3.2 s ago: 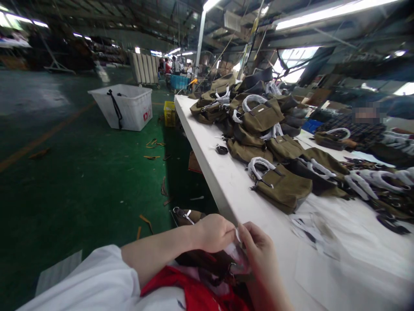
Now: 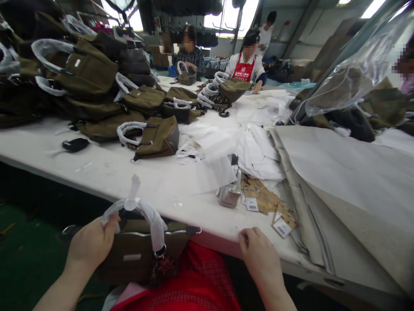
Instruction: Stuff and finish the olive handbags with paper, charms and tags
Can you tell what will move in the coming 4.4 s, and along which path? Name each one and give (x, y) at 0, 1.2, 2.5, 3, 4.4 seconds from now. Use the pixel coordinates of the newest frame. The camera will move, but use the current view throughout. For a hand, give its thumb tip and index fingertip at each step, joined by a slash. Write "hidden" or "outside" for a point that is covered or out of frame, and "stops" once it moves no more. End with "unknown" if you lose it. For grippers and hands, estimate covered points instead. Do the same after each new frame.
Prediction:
olive handbag with wrapped handles: (135, 249) (112, 263) (105, 274) (93, 278) (95, 270)
leopard-print bag charm: (162, 268) (162, 268) (154, 269) (146, 278) (146, 277)
left hand: (115, 217)/(114, 225) outside (148, 262)/(152, 256) (138, 278)/(148, 264) (137, 275)/(147, 263)
right hand: (243, 237)/(242, 240) outside/(199, 300) (158, 267)/(162, 266) (147, 289)/(157, 308) (146, 281)/(154, 297)

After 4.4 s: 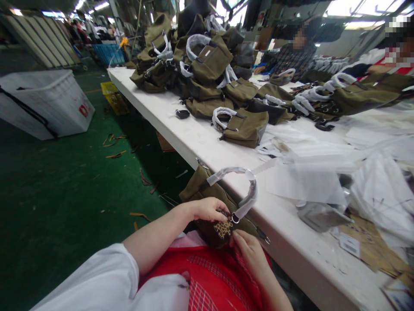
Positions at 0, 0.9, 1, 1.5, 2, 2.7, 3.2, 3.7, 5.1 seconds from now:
leopard-print bag charm: (223, 229) (230, 221) (230, 222) (231, 225) (232, 224) (230, 231) (226, 232) (226, 231) (244, 230)
left hand: (229, 222)/(231, 219) (231, 218)/(230, 218) (233, 219)/(228, 218) (230, 210)/(232, 215) (233, 211)/(233, 219) (231, 214)/(228, 224) (227, 202)/(226, 208) (224, 218)/(227, 219) (246, 210)/(246, 211)
right hand: (233, 231)/(234, 246) (236, 227)/(234, 220) (234, 224)/(230, 223) (234, 223)/(232, 228) (235, 221)/(234, 223) (236, 217)/(233, 227) (234, 219)/(231, 224) (234, 219)/(230, 224) (255, 221)/(253, 220)

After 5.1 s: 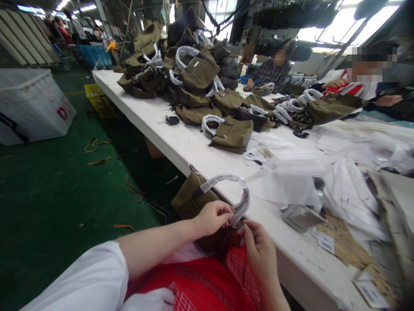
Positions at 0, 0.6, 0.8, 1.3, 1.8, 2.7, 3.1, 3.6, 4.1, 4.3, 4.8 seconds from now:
olive handbag with wrapped handles: (202, 204) (206, 214) (206, 214) (210, 216) (212, 215) (206, 220) (205, 212) (204, 205) (203, 204) (199, 200) (199, 200)
leopard-print bag charm: (233, 237) (225, 251) (223, 252) (228, 254) (228, 254) (228, 254) (223, 241) (215, 224) (217, 230) stops
white wrapping paper sheet: (285, 187) (285, 187) (285, 187) (285, 187) (285, 187) (285, 187) (285, 187) (285, 187) (280, 181) (271, 200) (184, 237)
left hand: (234, 216)/(234, 218) (230, 232)/(233, 237) (229, 234)/(232, 241) (241, 240)/(237, 243) (245, 244)/(242, 246) (224, 214)/(226, 219) (228, 231)/(223, 228) (219, 206)/(217, 210) (214, 208)/(213, 205) (184, 187)/(205, 195) (181, 206)/(185, 201)
right hand: (242, 227)/(241, 226) (243, 238)/(240, 252) (237, 242)/(228, 245) (242, 243)/(229, 240) (244, 243)/(232, 249) (242, 246)/(241, 252) (230, 234)/(225, 233) (249, 206)/(247, 211) (283, 191)/(286, 200) (262, 221)/(264, 229) (208, 243)/(208, 255)

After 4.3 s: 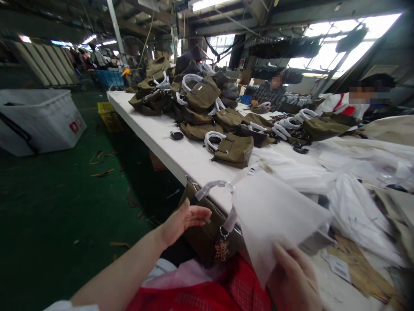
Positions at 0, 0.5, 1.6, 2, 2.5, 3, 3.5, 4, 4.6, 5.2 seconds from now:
leopard-print bag charm: (222, 250) (222, 250) (239, 256) (227, 247) (228, 255) (227, 258) (226, 249) (222, 251) (209, 262) hidden
white wrapping paper sheet: (275, 218) (188, 258) (198, 257) (202, 261) (200, 272) (202, 271) (209, 271) (217, 268) (211, 267) (198, 256)
left hand: (189, 202)/(209, 212) (186, 222)/(189, 217) (210, 234)/(211, 238) (224, 235)/(229, 240) (227, 242)/(230, 240) (232, 248)/(233, 244) (229, 229)/(231, 238) (232, 240)/(232, 236) (230, 237)/(229, 237) (216, 239)/(220, 231)
right hand: (267, 240)/(269, 249) (213, 264)/(213, 278) (237, 242)/(234, 239) (225, 246)/(226, 241) (235, 256)/(231, 250) (233, 252)/(231, 252) (225, 250)/(226, 245) (249, 262)/(256, 258) (222, 229)/(222, 238) (222, 228)/(224, 246)

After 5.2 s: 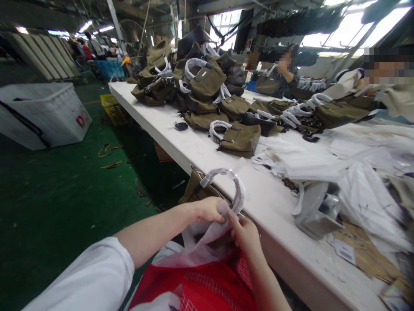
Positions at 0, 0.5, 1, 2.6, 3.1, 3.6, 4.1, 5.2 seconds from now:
white wrapping paper sheet: (207, 238) (209, 238) (211, 244) (223, 234) (217, 241) (211, 246) (210, 243) (213, 225)
left hand: (224, 223)/(228, 216) (228, 221)/(225, 219) (228, 215)/(222, 220) (236, 224)/(230, 229) (235, 225)/(229, 229) (235, 226)/(228, 231) (232, 222)/(231, 230) (199, 239)/(205, 220)
right hand: (230, 213)/(232, 229) (228, 213)/(230, 228) (229, 217)/(229, 227) (343, 215)/(336, 220) (310, 229)/(308, 234) (233, 219)/(235, 229) (233, 221)/(234, 238) (208, 226)/(207, 240)

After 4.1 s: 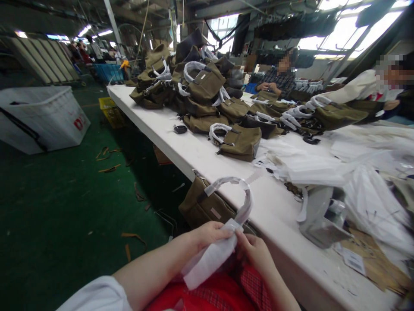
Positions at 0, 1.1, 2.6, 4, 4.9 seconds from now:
white wrapping paper sheet: (212, 255) (215, 235) (208, 243) (214, 242) (212, 244)
left hand: (235, 233)/(234, 240) (200, 251)/(207, 229) (200, 253)/(193, 242) (207, 257)/(206, 260) (205, 262)/(203, 263)
right hand: (236, 230)/(237, 248) (209, 236)/(208, 251) (211, 229)/(211, 242) (350, 228)/(343, 230) (202, 258)/(205, 276)

